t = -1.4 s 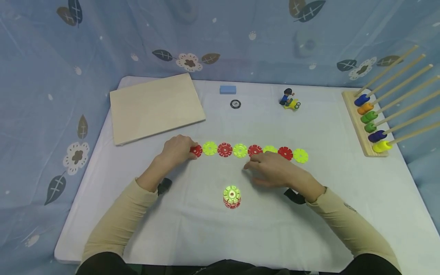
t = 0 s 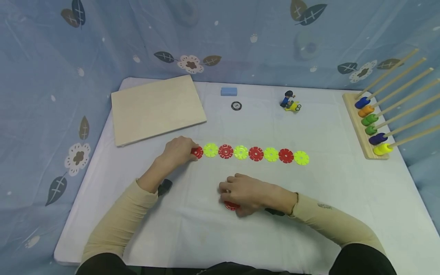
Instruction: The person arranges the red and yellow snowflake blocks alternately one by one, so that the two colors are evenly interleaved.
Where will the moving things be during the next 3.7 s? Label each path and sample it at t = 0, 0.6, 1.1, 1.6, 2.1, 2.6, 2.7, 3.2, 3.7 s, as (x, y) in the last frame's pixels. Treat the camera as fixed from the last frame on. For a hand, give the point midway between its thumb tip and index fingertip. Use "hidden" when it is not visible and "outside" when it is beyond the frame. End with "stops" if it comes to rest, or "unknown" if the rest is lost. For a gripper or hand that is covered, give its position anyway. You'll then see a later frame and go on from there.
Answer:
red snowflake block: (232, 204) (230, 195) (264, 169) (312, 159) (317, 160) stops
right hand: (230, 209) (227, 199) (265, 173) (312, 162) (319, 163) (318, 163) (318, 162) (275, 173) (244, 191)

